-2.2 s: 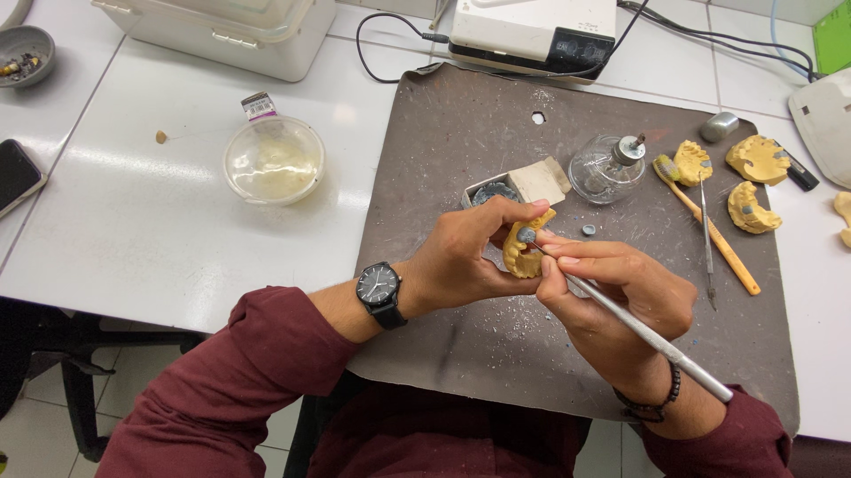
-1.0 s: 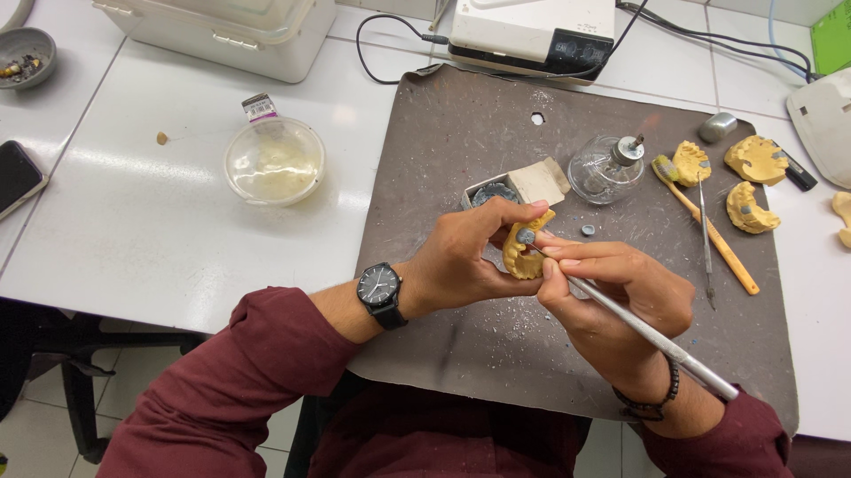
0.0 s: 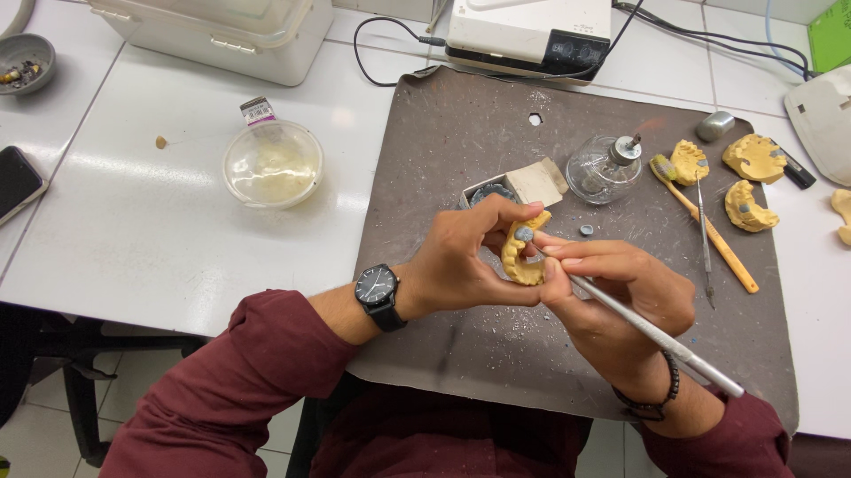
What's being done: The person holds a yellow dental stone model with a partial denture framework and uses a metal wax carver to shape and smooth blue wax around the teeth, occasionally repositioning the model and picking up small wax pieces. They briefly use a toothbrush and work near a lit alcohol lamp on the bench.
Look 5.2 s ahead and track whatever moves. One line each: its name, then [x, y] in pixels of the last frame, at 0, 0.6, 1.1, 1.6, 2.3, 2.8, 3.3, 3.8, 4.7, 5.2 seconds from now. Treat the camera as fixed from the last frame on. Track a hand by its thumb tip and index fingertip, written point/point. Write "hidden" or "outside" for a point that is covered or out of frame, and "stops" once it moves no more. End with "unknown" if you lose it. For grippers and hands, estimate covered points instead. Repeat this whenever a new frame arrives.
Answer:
yellow dental arch model with blue wax: [521, 248] [519, 254] [518, 253] [518, 253] [521, 255] [524, 246] [528, 242] [528, 243] [506, 267] [506, 283]
craft knife with thick silver handle: [638, 321] [637, 320] [628, 320] [627, 321] [666, 311] [688, 284] [663, 290] [669, 296] [657, 340] [659, 348]
left hand: [547, 289]/[537, 213] [544, 299]/[535, 224] [542, 298]/[534, 222] [543, 297]/[534, 219] [541, 299]/[542, 226] [536, 298]/[569, 216] [545, 288]/[577, 191] [544, 288]/[574, 201] [483, 174]/[524, 266] [483, 185]/[529, 282]
right hand: [547, 258]/[570, 258] [543, 256]/[563, 255] [538, 256]/[559, 259] [538, 255]/[558, 259] [568, 244]/[591, 246] [599, 233]/[619, 218] [573, 236]/[593, 223] [578, 236]/[603, 230] [559, 279]/[592, 271] [562, 293]/[595, 281]

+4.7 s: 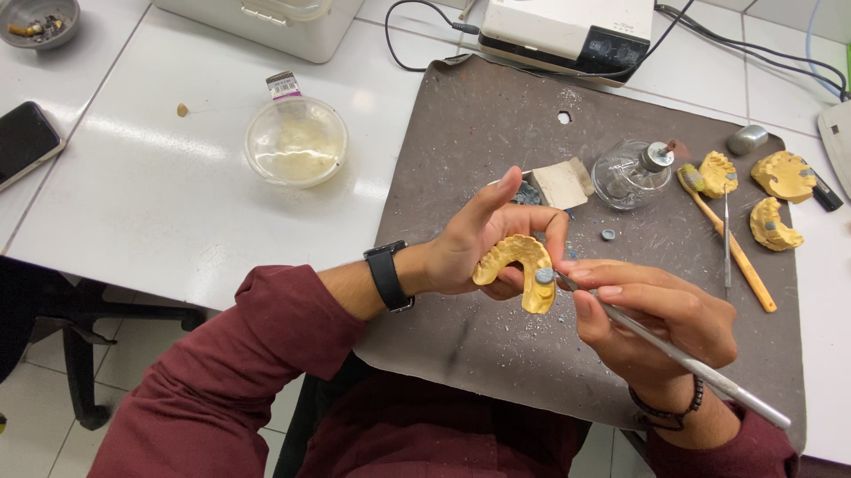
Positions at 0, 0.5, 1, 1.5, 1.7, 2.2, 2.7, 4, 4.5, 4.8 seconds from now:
yellow dental arch model with blue wax: [523, 266] [521, 282] [548, 248] [546, 234] [544, 242] stops
craft knife with thick silver handle: [673, 352] [676, 360] [699, 300] [674, 308] [663, 314] [661, 315] [658, 315] [652, 325] stops
left hand: [508, 170]/[540, 266] [507, 181]/[543, 283] [560, 269]/[583, 250] [565, 288]/[578, 206] [561, 297]/[572, 217] [561, 295]/[571, 217] stops
right hand: [576, 282]/[612, 276] [578, 296]/[614, 287] [624, 244]/[648, 232] [595, 235]/[616, 232] [583, 240]/[605, 237] [577, 241]/[598, 239] [574, 241]/[596, 241] [572, 247]/[594, 250] stops

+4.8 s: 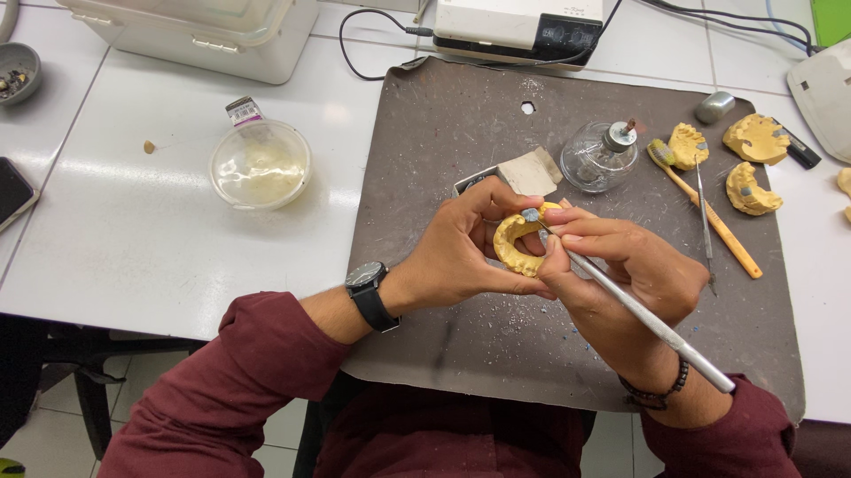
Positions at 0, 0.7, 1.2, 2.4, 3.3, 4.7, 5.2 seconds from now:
yellow dental arch model with blue wax: [519, 238] [521, 236] [522, 206] [505, 249] [507, 262] [508, 260] [517, 217]
craft knife with thick silver handle: [636, 307] [640, 304] [627, 293] [654, 301] [631, 325] [647, 323] [664, 254]
left hand: [539, 287]/[541, 209] [540, 284]/[544, 203] [535, 249]/[550, 169] [520, 292]/[520, 240] [523, 300]/[553, 215] [529, 295]/[548, 223] [552, 253]/[539, 203]
right hand: [549, 236]/[569, 235] [559, 232]/[582, 229] [571, 225]/[573, 204] [563, 274]/[572, 263] [525, 286]/[549, 283] [541, 279]/[560, 281] [579, 218]/[590, 211]

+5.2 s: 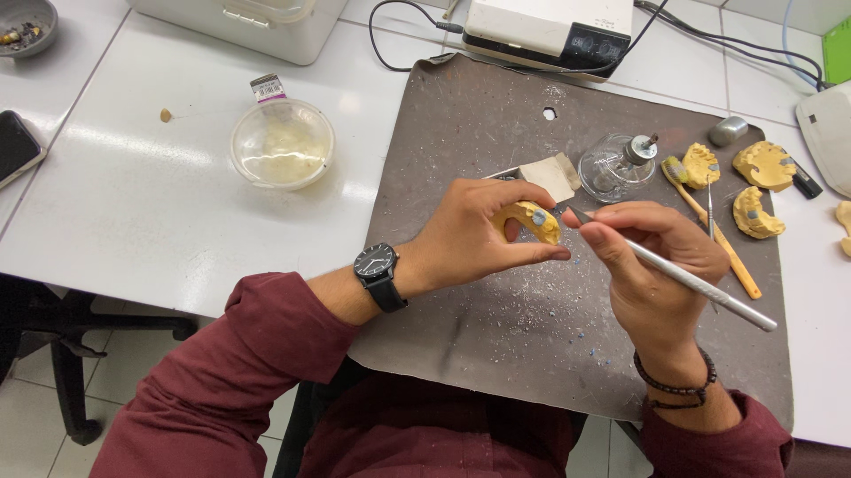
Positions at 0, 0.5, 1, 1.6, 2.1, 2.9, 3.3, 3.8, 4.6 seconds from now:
yellow dental arch model with blue wax: [529, 220] [557, 216] [552, 215] [551, 215] [549, 215] [549, 216] [548, 216] [547, 216] [512, 206]
craft knife with thick silver handle: [672, 268] [668, 282] [675, 288] [661, 292] [661, 296] [664, 292] [664, 294] [671, 295] [695, 245]
left hand: [561, 259]/[552, 208] [550, 247]/[572, 168] [542, 250]/[573, 175] [542, 249]/[571, 175] [542, 253]/[571, 174] [542, 257]/[566, 174] [539, 257]/[565, 176] [539, 256]/[564, 174] [524, 222]/[545, 164]
right hand: [591, 226]/[602, 221] [584, 218]/[604, 209] [575, 225]/[590, 217] [568, 229]/[586, 222] [566, 231]/[584, 228] [570, 228]/[586, 224] [566, 228]/[583, 223] [568, 232]/[585, 231] [677, 216]/[673, 185]

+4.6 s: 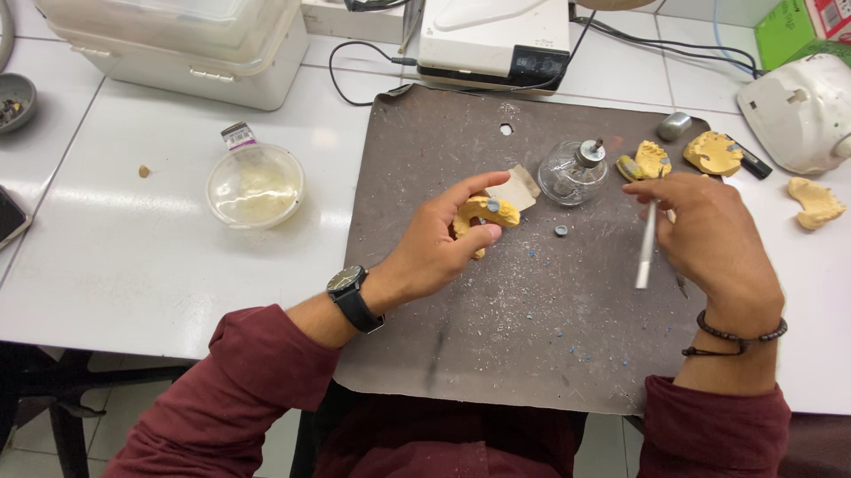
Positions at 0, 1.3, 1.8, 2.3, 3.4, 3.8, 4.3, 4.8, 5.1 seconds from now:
yellow dental arch model with blue wax: [484, 218] [478, 219] [474, 216] [476, 218] [481, 225] [483, 229] [484, 216] [499, 234] [501, 241]
craft knife with thick silver handle: [649, 236] [625, 261] stops
yellow-orange toothbrush: [661, 212] [736, 135] [549, 222] [552, 217] [651, 233] stops
thin double-ended metal wax carver: [670, 232] [670, 232] [670, 232] [670, 232] [670, 238] [692, 222] [691, 195] [632, 244] [626, 254]
left hand: [496, 232]/[510, 175] [513, 250]/[492, 173] [494, 236]/[478, 156] [499, 242]/[490, 158] [512, 250]/[492, 212] [515, 256]/[497, 216] [523, 251]/[503, 196] [515, 276]/[525, 192] [513, 285]/[526, 210]
right hand: [643, 210]/[636, 181] [713, 134]/[701, 129] [531, 224]/[526, 214] [541, 219]/[543, 203] [656, 235]/[666, 216] [682, 199]/[692, 199] [648, 176]/[675, 179] [564, 227]/[571, 215] [547, 236]/[561, 228]

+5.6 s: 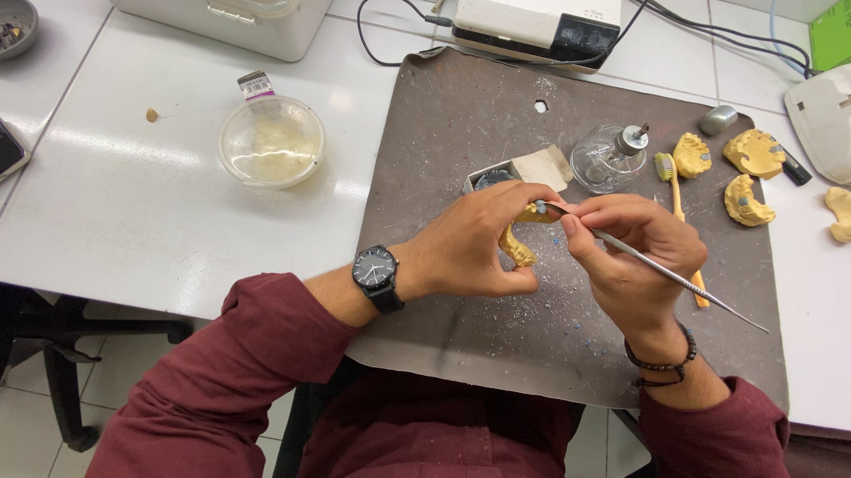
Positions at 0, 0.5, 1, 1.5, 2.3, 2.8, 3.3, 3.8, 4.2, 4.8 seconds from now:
right hand: [570, 219]/[587, 215] [563, 223]/[584, 224] [563, 224]/[586, 225] [561, 224]/[581, 226] [564, 223]/[583, 225] [559, 229]/[576, 229] [564, 223]/[583, 225] [560, 227]/[577, 229] [558, 229]/[576, 229] [569, 225]/[587, 224]

